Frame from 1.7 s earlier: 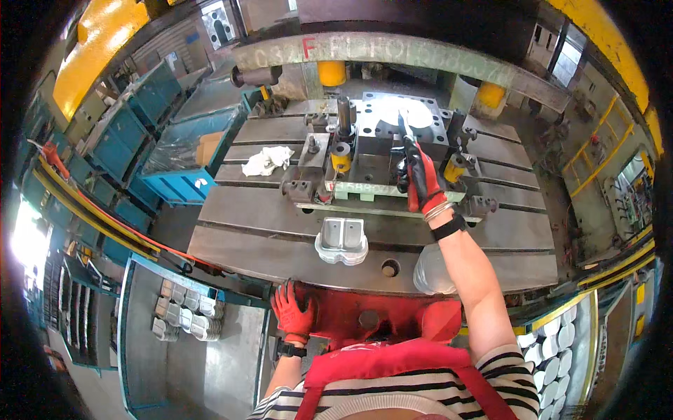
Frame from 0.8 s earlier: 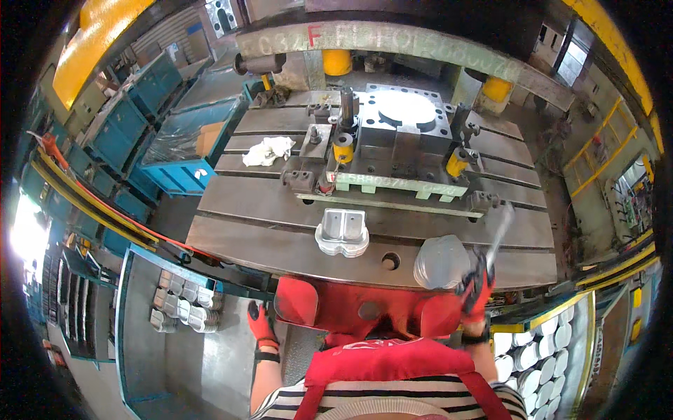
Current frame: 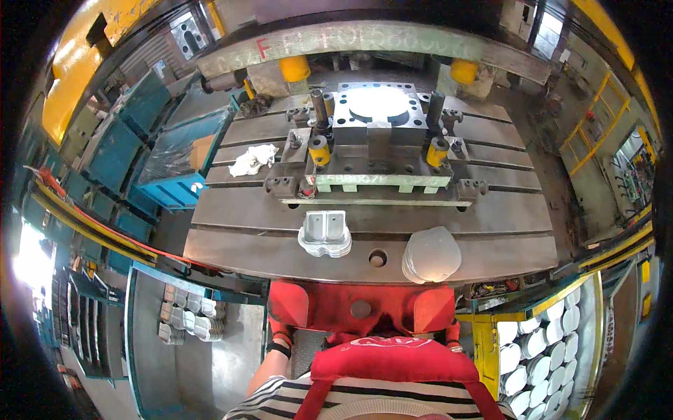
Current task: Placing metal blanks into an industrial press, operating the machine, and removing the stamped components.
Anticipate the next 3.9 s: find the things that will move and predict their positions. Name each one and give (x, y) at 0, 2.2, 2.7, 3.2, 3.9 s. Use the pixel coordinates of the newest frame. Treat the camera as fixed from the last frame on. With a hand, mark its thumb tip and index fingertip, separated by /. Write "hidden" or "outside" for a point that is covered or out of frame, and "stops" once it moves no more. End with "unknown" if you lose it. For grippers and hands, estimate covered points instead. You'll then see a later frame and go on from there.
long metal pickup tongs: hidden (485, 291) (465, 288) (445, 293) (435, 297)
metal blank, stamped into a ribbed part: (377, 103) (321, 146) (324, 226) stops
metal blank, stamped into a ribbed part: (433, 254) (433, 254) (433, 254) (433, 254) (395, 249)
left hand: (275, 306)/(283, 298) (290, 143)/(290, 132) (300, 238)/(300, 224) (293, 239)/(289, 227) (378, 256)/(391, 230)
right hand: (447, 318)/(456, 318) (470, 307)/(470, 303) (461, 302)/(454, 295) (447, 314)/(437, 305) (464, 319)/(452, 312)

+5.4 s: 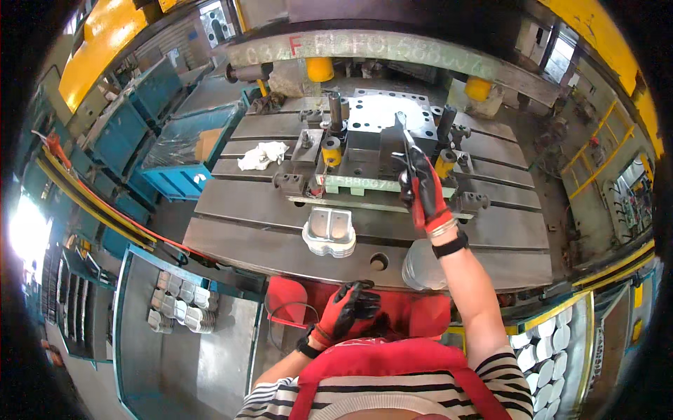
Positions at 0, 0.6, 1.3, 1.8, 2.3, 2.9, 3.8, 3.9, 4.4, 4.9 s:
long metal pickup tongs: (408, 145) (407, 141) (408, 131) (424, 266) (427, 287) (426, 298) (422, 302) (418, 302) (425, 302) (449, 260)
metal blank, stamped into a ribbed part: (397, 113) (393, 106) (395, 98) (375, 215) (383, 225) (380, 238) (371, 259) (369, 261) (370, 261) (372, 301)
left hand: (358, 291)/(368, 283) (374, 318)/(376, 294) (361, 294)/(368, 288) (319, 249)/(323, 233) (324, 274)/(331, 257) (325, 275)/(331, 265) (320, 286)/(331, 286) (317, 288)/(329, 287) (324, 290)/(335, 285) (352, 302)/(363, 295)
right hand: (418, 159)/(401, 165) (413, 137)/(404, 143) (415, 144)/(403, 142) (451, 292)/(435, 293) (454, 315)/(427, 310) (450, 324)/(425, 321) (447, 330)/(435, 325) (446, 332)/(434, 328) (447, 336)/(441, 325) (436, 313)/(439, 292)

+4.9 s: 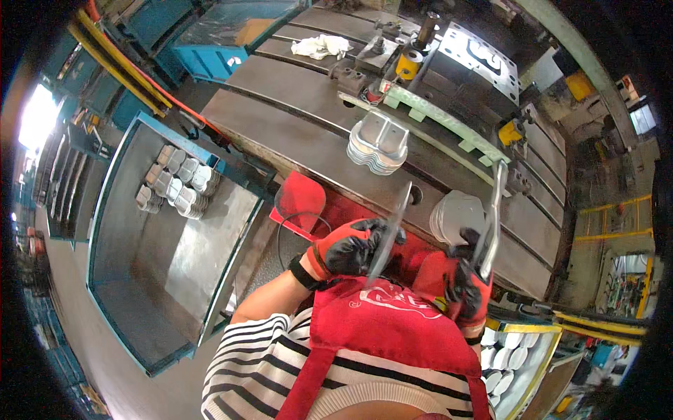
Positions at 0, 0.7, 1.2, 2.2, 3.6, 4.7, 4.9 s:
long metal pickup tongs: (491, 226) (476, 203) (493, 234) (422, 258) (422, 261) (501, 96) (507, 96)
metal blank, stamped into a ribbed part: (390, 234) (403, 250) (395, 198) (387, 195) (390, 189) (482, 57) (485, 58)
left hand: (383, 227)/(396, 225) (375, 232)/(392, 214) (362, 210)/(372, 197) (353, 209)/(361, 206) (330, 194)/(349, 195) (342, 191)/(362, 190) (349, 194)/(369, 193)
right hand: (459, 274)/(467, 254) (445, 251)/(454, 219) (501, 269)/(477, 250) (440, 288)/(426, 299) (430, 292)/(417, 287) (511, 121)/(513, 107) (521, 121)/(517, 106)

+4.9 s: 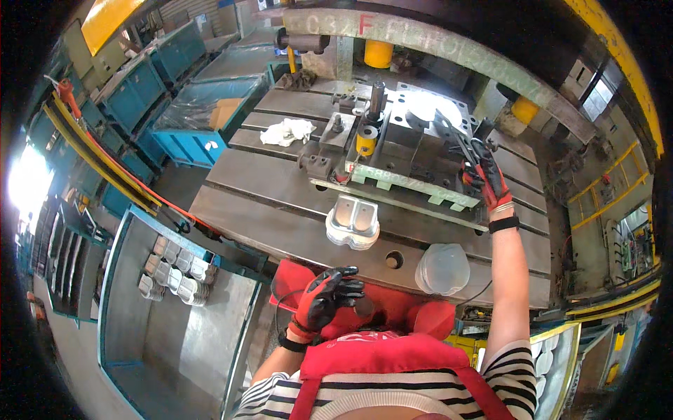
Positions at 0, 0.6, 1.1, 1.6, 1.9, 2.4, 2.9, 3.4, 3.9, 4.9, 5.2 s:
long metal pickup tongs: (462, 142) (471, 146) (484, 332) hidden hidden hidden hidden (473, 324) (471, 340) (464, 316) (465, 312)
metal blank, stamped into a ribbed part: (434, 109) (433, 111) (433, 111) (433, 111) (433, 111) (433, 111) (433, 111) (433, 111) (433, 104) (354, 213) (356, 216)
left hand: (333, 276)/(352, 270) (317, 275)/(336, 268) (219, 292)/(210, 289) (289, 289)/(274, 280) (289, 287)/(271, 281) (295, 288)/(276, 281) (264, 262)/(255, 258) (391, 115)/(391, 112) (412, 93)/(413, 93) (326, 220)/(321, 205) (332, 223)/(325, 205)
right hand: (478, 162)/(473, 147) (485, 169)/(474, 170) (483, 331)/(476, 334) (325, 362)/(324, 362) (322, 357)/(316, 357) (333, 347)/(325, 342) (415, 320)/(416, 308) (437, 346)/(451, 341) (446, 355)/(451, 353) (457, 327)/(454, 316) (457, 330)/(452, 317)

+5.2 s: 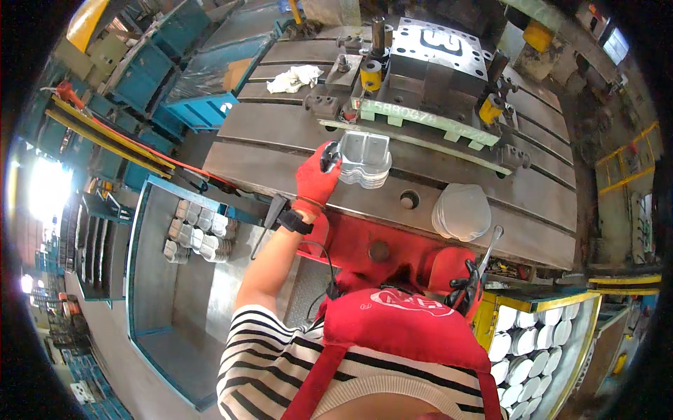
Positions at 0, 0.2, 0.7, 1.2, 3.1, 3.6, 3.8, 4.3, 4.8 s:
long metal pickup tongs: (484, 262) (481, 261) (474, 257) (475, 256) (452, 66) (462, 68) (466, 70) (523, 256) hidden
metal blank, stamped into a ribbed part: (465, 211) (465, 211) (465, 211) (466, 209) (440, 42) stops
left hand: (340, 162)/(332, 144) (349, 168)/(342, 148) (352, 178)/(351, 153) (348, 197)/(341, 174) (325, 203)/(338, 198) (328, 209)/(341, 204) (329, 206)/(342, 202) (231, 235)/(228, 236) (287, 234)/(294, 223)
right hand: (475, 282)/(470, 266) (473, 281)/(468, 268) (476, 276)/(459, 271) (482, 275)/(464, 272) (464, 88)/(463, 72) (486, 93)/(482, 76) (488, 96)/(481, 87) (512, 260)/(511, 251) (451, 284)/(456, 281)

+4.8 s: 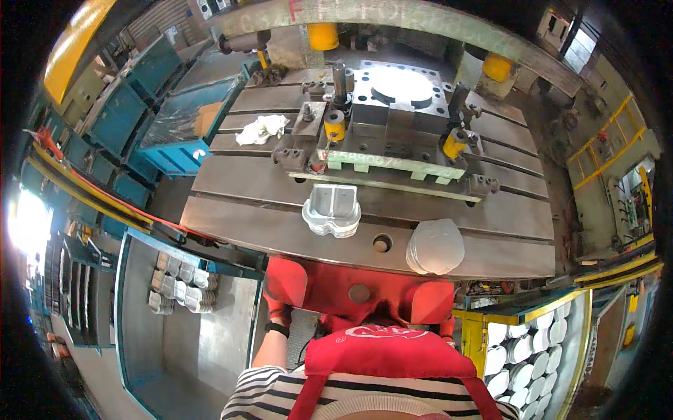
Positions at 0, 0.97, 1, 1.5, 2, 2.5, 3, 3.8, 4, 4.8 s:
long metal pickup tongs: hidden hidden hidden (481, 305) (479, 320) (482, 288) (474, 294) (452, 292) (443, 296) (455, 268)
metal blank, stamped into a ribbed part: (401, 84) (401, 84) (401, 84) (401, 84) (413, 78) (330, 178) (339, 197) stops
flat metal blank with two holes: (437, 246) (437, 246) (437, 246) (437, 246) (437, 246) (437, 246) (437, 246) (449, 247) (439, 245) (444, 215)
left hand: (271, 281)/(277, 270) (282, 282)/(281, 276) (281, 285)/(280, 279) (336, 109)/(343, 105) (394, 71)/(394, 70) (288, 184)/(295, 169) (316, 208)/(308, 187) (361, 260)/(363, 244) (416, 269)/(419, 261) (397, 219)/(411, 202)
right hand: (438, 314)/(443, 309) (443, 314)/(445, 310) (443, 315)/(445, 310) (462, 311)/(465, 306) (465, 323)/(468, 318) (471, 300)/(469, 292) (467, 309)/(464, 299) (457, 313)/(440, 308) (450, 321)/(436, 315) (464, 300)/(452, 309)

